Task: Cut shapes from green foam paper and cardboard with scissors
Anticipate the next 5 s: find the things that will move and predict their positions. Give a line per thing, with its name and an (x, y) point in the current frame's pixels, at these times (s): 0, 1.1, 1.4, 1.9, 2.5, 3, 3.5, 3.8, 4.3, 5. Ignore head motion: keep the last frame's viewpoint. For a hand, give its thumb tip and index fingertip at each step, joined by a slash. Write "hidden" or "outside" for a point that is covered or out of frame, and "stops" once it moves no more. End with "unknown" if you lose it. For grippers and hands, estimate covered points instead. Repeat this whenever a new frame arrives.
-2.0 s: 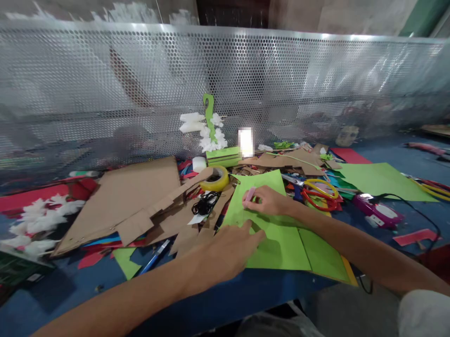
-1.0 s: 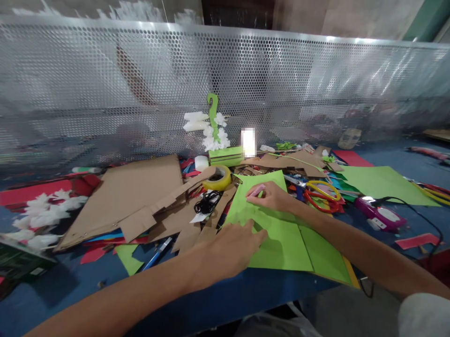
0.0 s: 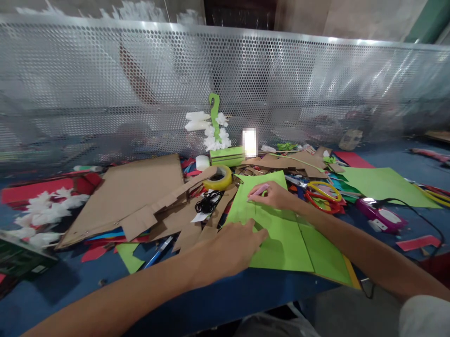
pink pen: (261, 190) (260, 191) (260, 192) (261, 186) (262, 184) (262, 183) (261, 183) (264, 181) (249, 174) (248, 168)
left hand: (249, 249)/(260, 240) (234, 237)/(258, 225) (235, 235)/(257, 226) (235, 234)/(257, 225) (235, 234)/(257, 226) (235, 233)/(257, 225) (236, 233)/(257, 226) (237, 232)/(258, 225) (245, 228)/(255, 221) (249, 228)/(255, 222)
right hand: (249, 198)/(251, 204) (250, 198)/(252, 202) (250, 198)/(251, 202) (251, 194)/(252, 195) (251, 191)/(251, 192) (252, 190)/(251, 190) (252, 190)/(250, 189) (256, 186)/(250, 181) (248, 181)/(243, 176) (249, 182)/(242, 171)

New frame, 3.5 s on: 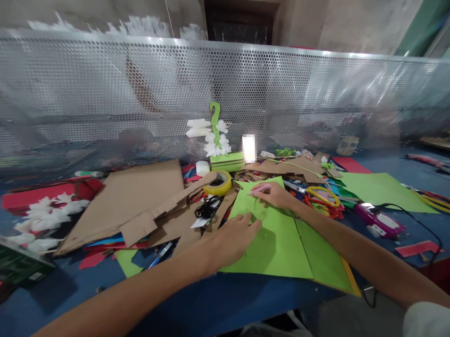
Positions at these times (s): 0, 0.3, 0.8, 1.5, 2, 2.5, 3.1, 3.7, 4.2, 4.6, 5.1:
pink pen: (261, 188) (264, 186) (248, 179) (247, 173) (248, 175) (248, 176) (245, 182) (246, 182) (246, 182) (245, 185) (245, 188)
large notched green foam sheet: (270, 232) (270, 232) (270, 232) (269, 228) (268, 228) (268, 228) (271, 240) (268, 239) (268, 239) (266, 245) (266, 251)
long green hook-shaped template: hidden hidden hidden (244, 244) (244, 245) (246, 232) (253, 240) (252, 240) (251, 241) (249, 245) (248, 253)
left hand: (236, 238)/(256, 231) (236, 238)/(257, 230) (245, 233)/(255, 226) (249, 234)/(254, 227) (249, 233)/(254, 228) (243, 222)/(251, 226) (232, 212)/(246, 212) (251, 251)/(251, 219) (252, 260)/(251, 220) (254, 261)/(251, 225) (255, 244)/(249, 227)
right hand: (251, 195)/(250, 194) (255, 191)/(250, 186) (248, 186)/(243, 181) (248, 187)/(242, 176) (249, 187)/(242, 178) (249, 188)/(242, 178) (246, 196)/(239, 185) (247, 195)/(240, 185) (247, 196)/(240, 185) (244, 200)/(239, 189) (243, 203)/(238, 191)

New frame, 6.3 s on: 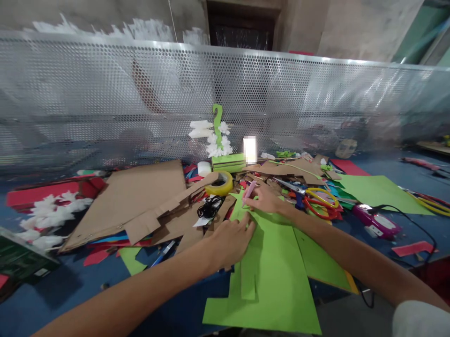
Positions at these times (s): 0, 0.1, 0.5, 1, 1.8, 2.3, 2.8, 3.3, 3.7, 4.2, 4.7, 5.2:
pink pen: (249, 192) (249, 191) (249, 191) (252, 191) (255, 188) (254, 189) (257, 186) (258, 187) (262, 192) stops
left hand: (236, 237)/(251, 224) (236, 236)/(251, 223) (235, 240)/(251, 224) (237, 237)/(252, 225) (243, 235)/(250, 226) (244, 236)/(251, 224) (247, 234)/(249, 225) (244, 218)/(248, 216) (247, 220)/(248, 217) (247, 220)/(250, 213) (246, 220)/(253, 211) (247, 221)/(253, 210)
right hand: (242, 201)/(243, 202) (243, 201)/(244, 202) (245, 200)/(245, 202) (245, 199)/(246, 201) (246, 196)/(249, 196) (247, 196)/(249, 197) (249, 195)/(251, 195) (251, 195)/(254, 195) (253, 197)/(256, 199) stops

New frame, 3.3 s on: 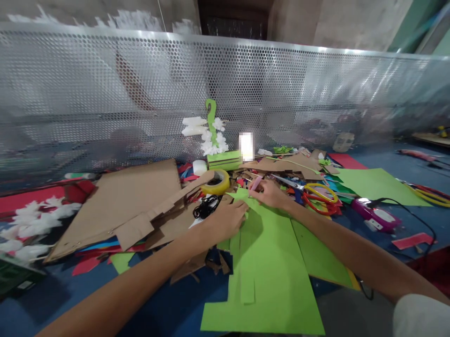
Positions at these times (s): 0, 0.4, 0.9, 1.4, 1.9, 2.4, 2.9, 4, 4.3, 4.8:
pink pen: (255, 184) (260, 189) (259, 188) (260, 187) (261, 187) (267, 194) stops
right hand: (248, 193)/(251, 193) (251, 195)/(254, 197) (251, 195)/(254, 196) (254, 194)/(255, 195) (254, 194)/(257, 196) (257, 200)/(258, 200) (257, 199)/(258, 201) (258, 201)/(259, 204) (257, 203)/(258, 205) (256, 205)/(258, 206)

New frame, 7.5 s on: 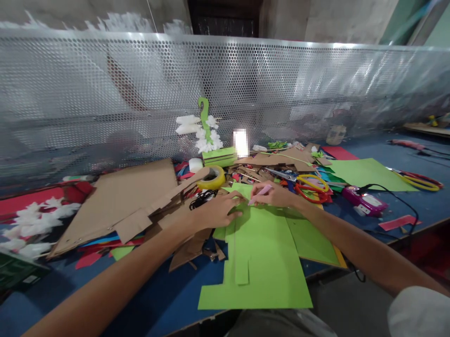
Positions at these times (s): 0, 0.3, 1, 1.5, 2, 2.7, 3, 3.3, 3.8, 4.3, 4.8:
pink pen: (261, 193) (261, 194) (260, 198) (259, 202) (259, 201) (259, 203) (259, 206) (258, 208) stops
left hand: (241, 213)/(248, 205) (241, 213)/(248, 205) (241, 214)/(246, 207) (241, 215)/(247, 206) (241, 214)/(247, 207) (241, 214)/(247, 207) (242, 218)/(247, 206) (241, 221)/(244, 209) (242, 228)/(244, 209) stops
right hand: (251, 200)/(254, 202) (251, 203)/(253, 204) (251, 207)/(251, 208) (251, 212)/(250, 213) (252, 211)/(251, 211) (253, 214)/(251, 215) (252, 217)/(250, 217) (254, 218)/(250, 220) stops

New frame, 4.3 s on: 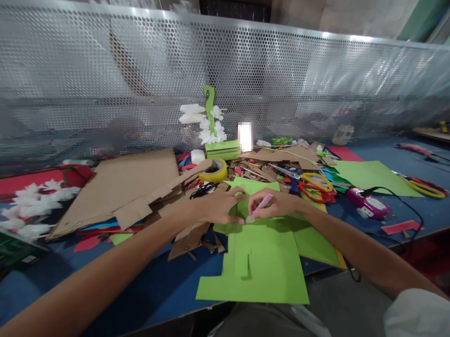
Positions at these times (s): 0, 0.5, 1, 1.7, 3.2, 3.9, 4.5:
pink pen: (262, 205) (262, 206) (260, 215) (261, 215) (245, 175) stops
left hand: (243, 224)/(246, 203) (243, 223)/(247, 204) (242, 223)/(249, 198) stops
right hand: (256, 217)/(252, 217) (255, 217)/(251, 217) (258, 224)/(252, 224) (258, 226)/(252, 226) (242, 185)/(238, 180) (246, 184)/(241, 179) (249, 181)/(245, 180)

